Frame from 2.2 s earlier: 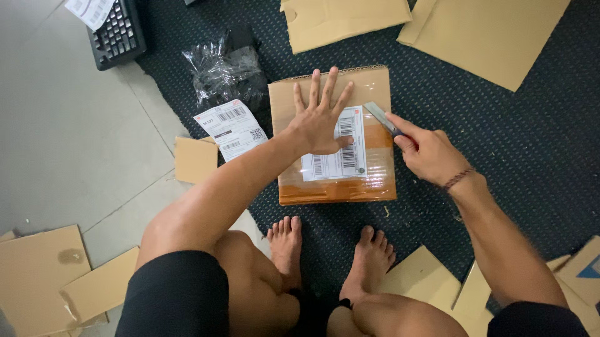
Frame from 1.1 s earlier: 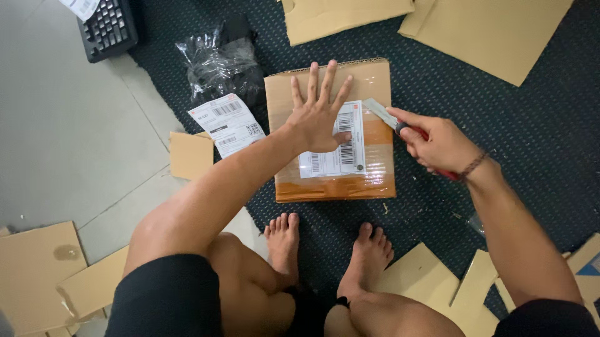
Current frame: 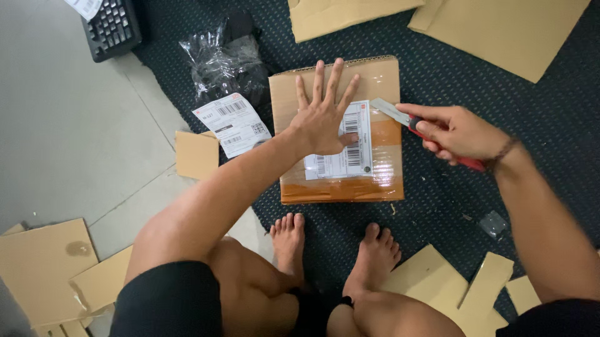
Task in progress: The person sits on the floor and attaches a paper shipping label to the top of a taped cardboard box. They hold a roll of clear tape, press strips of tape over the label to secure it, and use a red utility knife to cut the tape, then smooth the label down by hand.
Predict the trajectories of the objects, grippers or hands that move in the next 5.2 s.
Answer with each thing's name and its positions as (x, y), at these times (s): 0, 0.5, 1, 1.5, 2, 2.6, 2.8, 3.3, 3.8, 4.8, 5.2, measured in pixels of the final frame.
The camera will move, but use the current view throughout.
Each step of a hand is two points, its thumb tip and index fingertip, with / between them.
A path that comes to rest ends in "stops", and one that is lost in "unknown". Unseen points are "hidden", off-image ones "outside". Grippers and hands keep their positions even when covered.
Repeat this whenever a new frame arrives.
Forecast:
taped cardboard box with shipping label: (337, 131) (339, 132) (339, 131) (339, 132) (335, 133) (342, 133) (342, 135) (342, 138) (344, 140) stops
red utility knife: (422, 128) (420, 118) (426, 114) (436, 144) (413, 222) (444, 145) (449, 131) (451, 134) (457, 128) (445, 143) (447, 143)
left hand: (354, 143)/(356, 76) (356, 143)/(359, 77) (356, 142)/(358, 76) (356, 143)/(357, 78) (351, 188)/(375, 163) (344, 142)/(363, 71) (350, 145)/(367, 75) (352, 153)/(368, 82) (353, 155)/(369, 82) stops
right hand: (417, 126)/(399, 108) (417, 125)/(404, 105) (419, 120)/(403, 101) (436, 143)/(422, 121) (402, 197)/(400, 205) (404, 118)/(411, 127) (397, 105)/(405, 111) (393, 110)/(408, 121) (394, 114)/(409, 122) (396, 117)/(411, 134) (399, 116)/(413, 133)

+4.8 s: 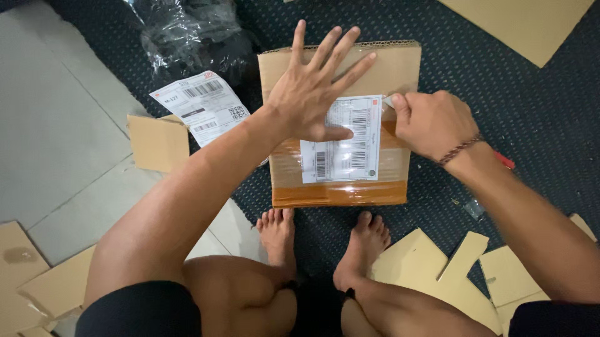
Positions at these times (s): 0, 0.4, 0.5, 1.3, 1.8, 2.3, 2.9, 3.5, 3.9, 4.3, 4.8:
red utility knife: (445, 130) (447, 130) (447, 129) (452, 132) (441, 134) (450, 134) (450, 132) (452, 132) (443, 138) (455, 133) (464, 130)

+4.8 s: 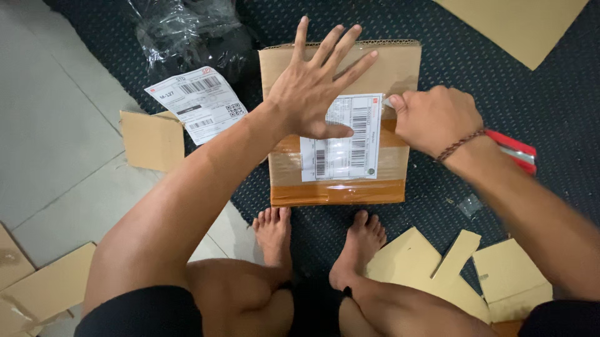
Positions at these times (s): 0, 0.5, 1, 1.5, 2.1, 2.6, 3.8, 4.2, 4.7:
taped cardboard box with shipping label: (338, 125) (337, 124) (336, 124) (335, 124) (333, 123) (347, 113) (367, 126) stops
red utility knife: (457, 131) (457, 124) (446, 132) (453, 128) (436, 159) (403, 180) (414, 198) (428, 197) (426, 197)
left hand: (350, 139)/(374, 54) (349, 137)/(372, 53) (347, 137)/(371, 53) (343, 140)/(369, 55) (339, 136)/(367, 56) (346, 117)/(363, 58) (387, 161)/(420, 122) (396, 161)/(427, 119) (393, 161)/(425, 120)
right hand: (395, 100)/(411, 116) (393, 100)/(406, 114) (394, 101)/(404, 117) (389, 102)/(404, 113) (427, 118)/(420, 131) (401, 156)/(421, 151) (422, 150)/(405, 167) (429, 148)/(417, 171) (428, 143)/(413, 169)

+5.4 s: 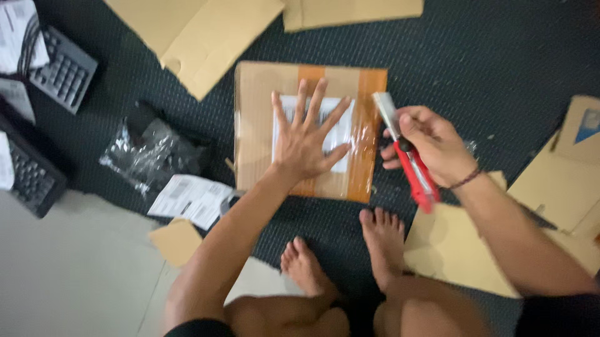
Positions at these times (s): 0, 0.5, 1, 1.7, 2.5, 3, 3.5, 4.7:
red utility knife: (405, 152) (400, 144) (402, 137) (405, 129) (395, 149) (392, 154) (398, 136) (397, 137)
left hand: (349, 147)/(347, 99) (350, 143)/(347, 98) (351, 145)/(348, 99) (346, 140)/(348, 99) (336, 137)/(347, 97) (336, 134)/(347, 95) (337, 136)/(350, 96) (334, 139)/(347, 98)
right hand: (401, 127)/(390, 127) (407, 151)/(397, 138) (405, 143)/(400, 127) (407, 132)/(400, 120) (398, 155)/(392, 143) (398, 158)/(390, 144) (406, 140)/(395, 127) (402, 139)/(390, 129)

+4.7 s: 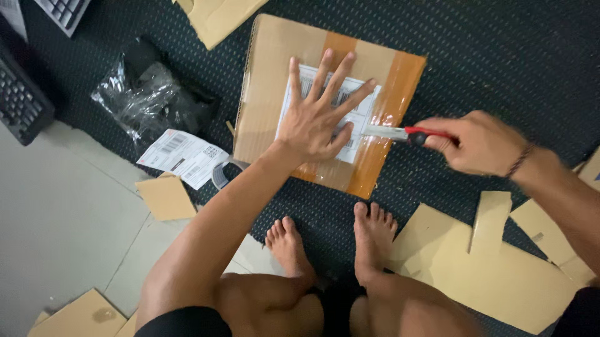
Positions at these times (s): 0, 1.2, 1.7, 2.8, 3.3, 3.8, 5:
taped cardboard box with shipping label: (326, 104) (327, 104) (328, 101) (331, 99) (331, 100) (333, 104) (346, 113)
red utility knife: (418, 136) (416, 136) (412, 125) (402, 159) (385, 187) (398, 183) (433, 173)
left hand: (349, 125)/(374, 82) (350, 122)/(374, 80) (350, 122)/(375, 79) (352, 118)/(377, 77) (355, 120)/(379, 78) (278, 91)/(247, 64) (386, 132)/(392, 130)
right hand: (423, 139)/(413, 126) (427, 143)/(420, 128) (423, 127)/(413, 116) (408, 165)/(403, 152) (391, 196)/(387, 192) (404, 192)/(398, 191) (438, 183)/(439, 186)

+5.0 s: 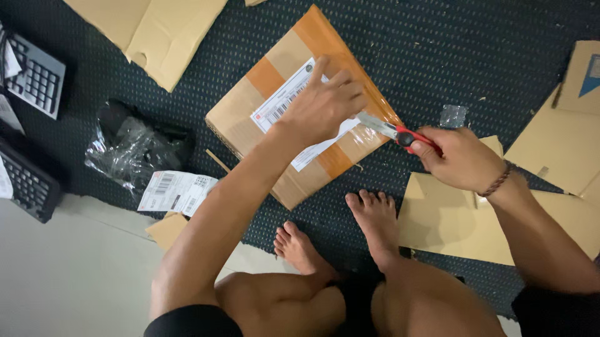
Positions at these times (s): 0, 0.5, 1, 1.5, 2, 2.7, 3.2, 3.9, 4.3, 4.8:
taped cardboard box with shipping label: (305, 107) (307, 106) (308, 106) (309, 102) (309, 102) (310, 101) (313, 98) (314, 97) (317, 96) (319, 93)
red utility knife: (406, 138) (398, 149) (397, 143) (386, 159) (385, 147) (372, 166) (375, 170) (371, 172) (363, 177) (358, 183)
left hand: (348, 113)/(352, 109) (346, 107)/(364, 100) (353, 106)/(366, 96) (353, 103)/(367, 94) (358, 102)/(375, 98) (360, 98)/(377, 96) (366, 94)/(386, 89) (368, 91)/(387, 91) (367, 90)/(388, 88) (370, 84)/(391, 81)
right hand: (413, 146)/(417, 148) (405, 155)/(409, 156) (407, 153)/(414, 156) (393, 162)/(402, 164) (392, 155)/(402, 157) (379, 175)/(389, 177) (377, 177)/(385, 178) (370, 180)/(379, 184) (363, 185)/(366, 192) (360, 192)/(361, 195)

